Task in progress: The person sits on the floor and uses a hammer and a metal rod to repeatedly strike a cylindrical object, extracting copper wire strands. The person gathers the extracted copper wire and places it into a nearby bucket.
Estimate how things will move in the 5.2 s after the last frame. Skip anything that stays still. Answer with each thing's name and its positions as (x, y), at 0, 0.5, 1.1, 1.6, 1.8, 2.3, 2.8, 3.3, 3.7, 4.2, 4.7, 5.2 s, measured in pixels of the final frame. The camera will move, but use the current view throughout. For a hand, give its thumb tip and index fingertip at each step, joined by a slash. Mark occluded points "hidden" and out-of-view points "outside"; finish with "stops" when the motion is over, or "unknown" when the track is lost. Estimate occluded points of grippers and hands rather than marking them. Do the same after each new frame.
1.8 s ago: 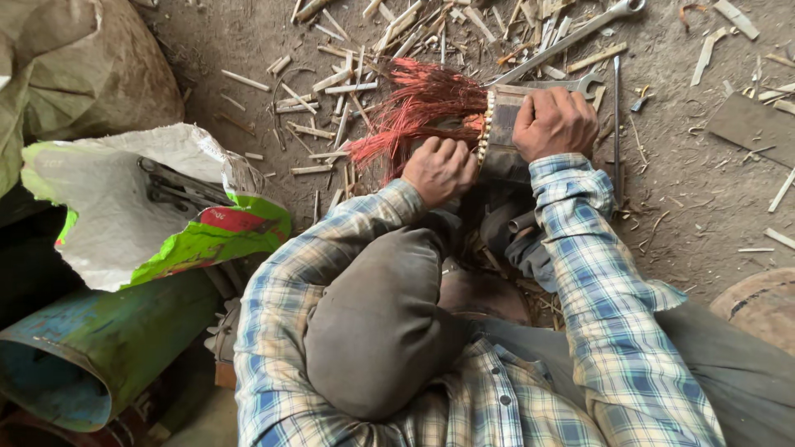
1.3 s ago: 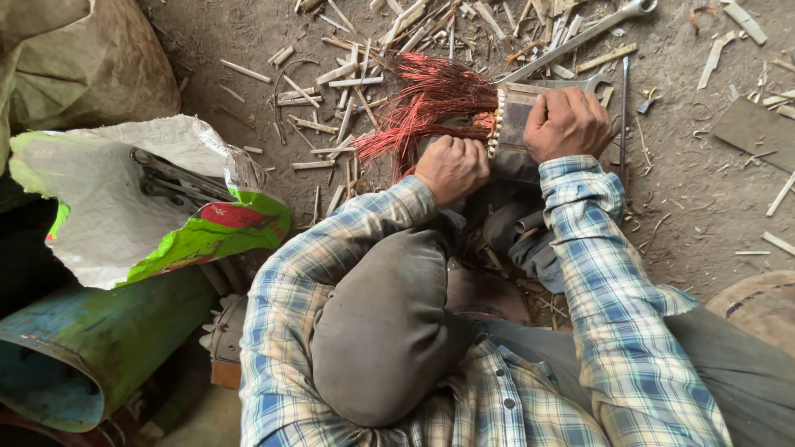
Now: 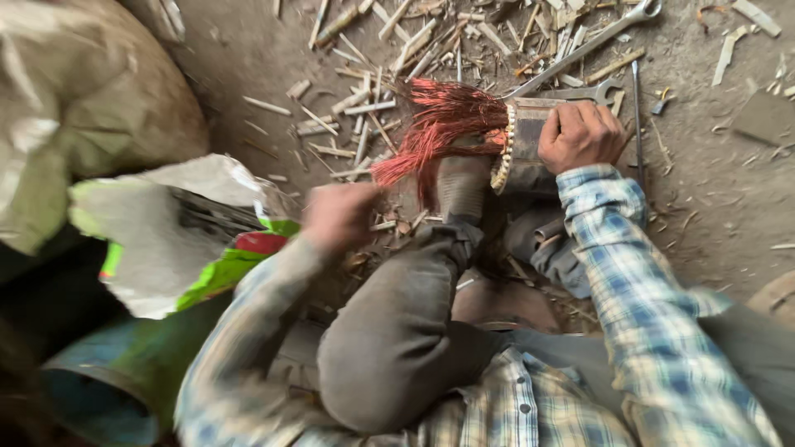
cylindrical motor stator with copper windings: (542, 147) (541, 152) (541, 152) (541, 152) (541, 152) (541, 152) (541, 152) (538, 141) (535, 130) (532, 129) (534, 137) (533, 137)
small bundle of copper wire strands: hidden (495, 195) (729, 165) (697, 178) (674, 189) outside outside (616, 127) (608, 132) (613, 140) stops
left hand: (374, 214)/(385, 190) (392, 258)/(404, 255) (390, 191)/(397, 120) (398, 159)/(402, 155) (304, 159)/(310, 161) outside outside (479, 135)/(472, 140) (495, 155)/(484, 157) (493, 151)/(482, 149) (482, 151)/(478, 144) (482, 153)/(475, 151)
right hand: (557, 112)/(561, 121) (615, 170)/(587, 143) (778, 141)/(760, 139) (728, 139)/(692, 134) (722, 140)/(685, 139) (726, 262)/(684, 259) (780, 150)/(765, 139) (578, 80)/(583, 72) (562, 92)/(564, 83) (561, 97)/(563, 85) stops

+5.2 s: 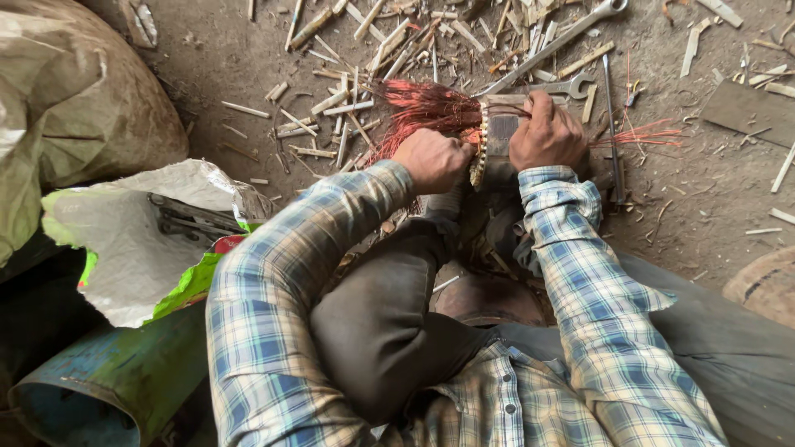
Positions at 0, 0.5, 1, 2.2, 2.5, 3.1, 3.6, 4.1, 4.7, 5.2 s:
cylindrical motor stator with copper windings: (509, 139) (506, 130) (526, 148) stops
small bundle of copper wire strands: (589, 142) (593, 132) (633, 141) (719, 176) (678, 315) (673, 250) (658, 257) (592, 304) (578, 300) (686, 363)
left hand: (461, 156)/(455, 154) (457, 172)/(461, 128) (607, 182)/(650, 88) (648, 208)/(678, 201) (629, 311)/(631, 317) (611, 226)/(626, 210) (620, 259)/(626, 246) (576, 298)/(565, 292) (606, 274)/(572, 257) (735, 358)/(739, 330)
right hand: (538, 102)/(534, 91) (526, 92)/(533, 78) (592, 148)/(643, 94) outside (679, 346)/(722, 315) (746, 303)/(740, 262) (701, 257)/(692, 228) (607, 343)/(628, 313) (595, 308)/(579, 327) (679, 372)/(659, 363)

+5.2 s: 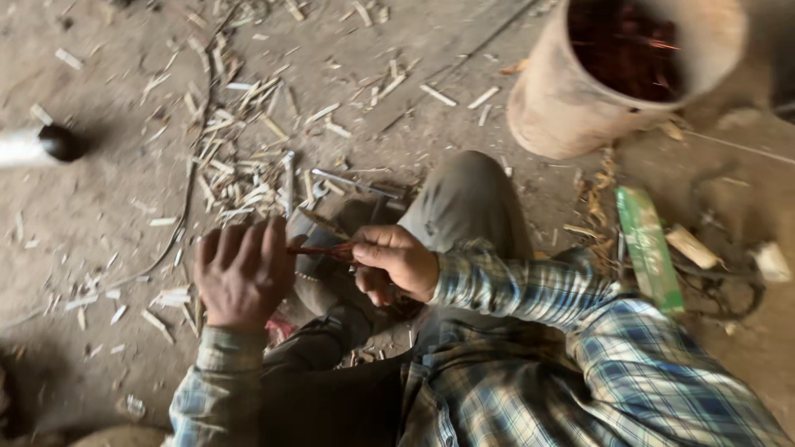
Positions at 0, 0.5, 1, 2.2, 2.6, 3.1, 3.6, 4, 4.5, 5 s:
small bundle of copper wire strands: (323, 251) (393, 292) (426, 285) hidden hidden hidden hidden hidden hidden hidden
thin metal rod: (354, 184) (354, 184) (354, 184) (354, 184) (337, 185) (348, 180) (301, 143) (307, 201) (318, 221) (311, 213)
left hand: (296, 235)/(275, 230) (353, 263)/(352, 245) (368, 269)/(350, 237) (211, 275)/(197, 247) (188, 274)/(176, 264) (253, 239)/(239, 245) (287, 282)/(282, 275) (289, 282)/(288, 284) (294, 278)/(289, 276) (282, 276)/(283, 274)
right hand: (359, 251)/(347, 259) (446, 298)/(429, 311) (484, 292)/(460, 297) (386, 125)/(378, 110) (359, 194)/(357, 178) (371, 192)/(367, 182) (345, 156)/(347, 151) (343, 200)/(342, 193) (348, 214)/(340, 208) (333, 196)/(330, 196)

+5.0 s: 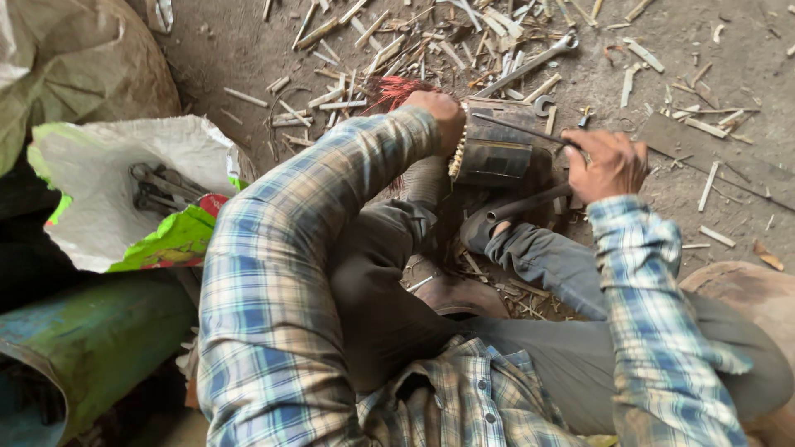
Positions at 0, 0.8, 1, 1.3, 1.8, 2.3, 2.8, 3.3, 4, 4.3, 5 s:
cylindrical motor stator with copper windings: (494, 143) (494, 143) (499, 144) (498, 141) (494, 142) (501, 128) (499, 138) (494, 149) (491, 149) (485, 147) (506, 141)
thin metal rod: (534, 133) (478, 131) (480, 131) (481, 128) (474, 122) (464, 125) (482, 134) (494, 128) (495, 135) (497, 136) (477, 149)
left hand: (444, 139)/(442, 134) (460, 118)/(460, 119) (456, 119)/(457, 119) (444, 122)/(446, 116) (429, 136)/(422, 139) (478, 144)/(469, 151) (452, 134)/(472, 111) (487, 140)/(482, 123) (487, 147)/(486, 144) (498, 120)/(494, 128) (442, 105)/(480, 100)
right hand: (567, 150)/(566, 145) (495, 133)/(513, 130) (495, 132)/(513, 131) (496, 128)/(512, 127) (492, 125)/(509, 125) (479, 135)/(486, 139) (489, 137)/(495, 132) (499, 129)/(511, 135) (497, 135)/(512, 136) (496, 142)/(515, 139) (491, 156)/(509, 154)

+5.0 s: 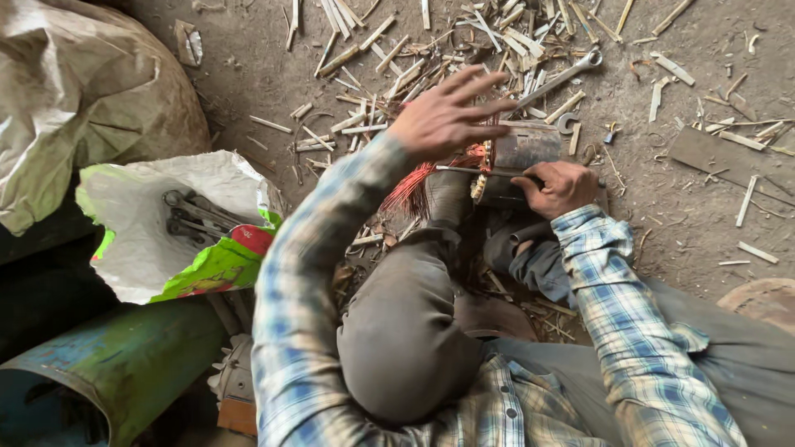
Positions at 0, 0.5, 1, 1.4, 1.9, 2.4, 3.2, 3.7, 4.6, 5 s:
thin metal rod: (497, 173) (492, 176) (483, 163) (487, 159) (536, 172) (560, 130) (550, 130) (547, 126) (506, 87) (539, 110)
hammer with metal handle: (534, 231) (534, 231) (534, 231) (534, 231) (534, 231) (543, 214) (523, 172) (612, 184) (448, 192) (629, 176)
left hand: (462, 132)/(500, 127) (448, 159)/(463, 154) (462, 198)/(457, 194) (485, 185)/(475, 179) (515, 175)/(522, 166) (556, 137)/(544, 141) (551, 143)/(543, 143) (549, 141)/(535, 140) (520, 116)/(525, 119) (545, 119)/(537, 122)
right hand: (512, 179)/(529, 176) (508, 182)/(524, 181) (502, 180)/(511, 183) (515, 183)/(513, 178) (559, 184)/(566, 174) (548, 198)/(601, 207) (520, 182)/(529, 171) (603, 177)/(619, 171) (451, 198)/(457, 155) (607, 168)/(620, 165)

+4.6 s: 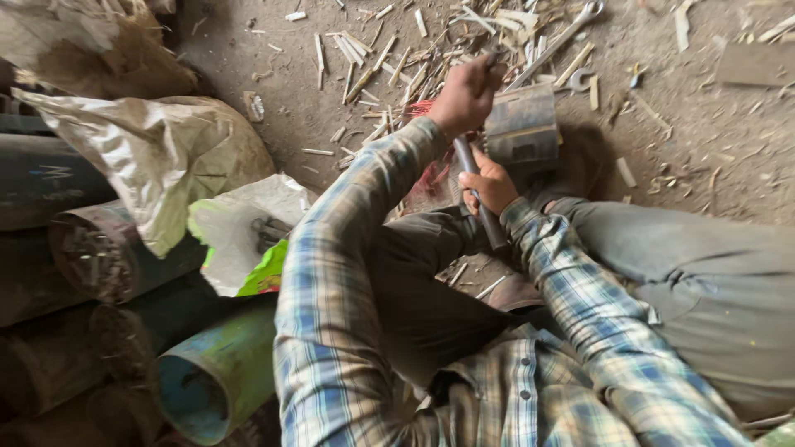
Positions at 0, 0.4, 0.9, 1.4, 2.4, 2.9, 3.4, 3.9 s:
thin metal rod: (492, 65) (529, 76) (537, 70) (515, 64) (519, 34) (502, 36) (440, 52) (440, 56)
hammer with metal handle: (472, 176) (658, 116) (542, 134) (478, 180) (610, 116) (552, 118) (467, 173) (658, 104)
left hand: (512, 87)/(519, 88) (537, 83)/(532, 87) (540, 81)/(531, 91) (528, 64)/(517, 72) (528, 45)/(525, 57) (513, 56)/(501, 61) (466, 51)/(469, 59) (449, 63)/(457, 79)
right hand: (464, 178)/(466, 139) (616, 113)/(630, 106) (554, 137)/(533, 141) (463, 182)/(458, 148) (565, 126)/(591, 107) (559, 117)/(546, 127) (456, 187)/(458, 145) (618, 114)/(676, 72)

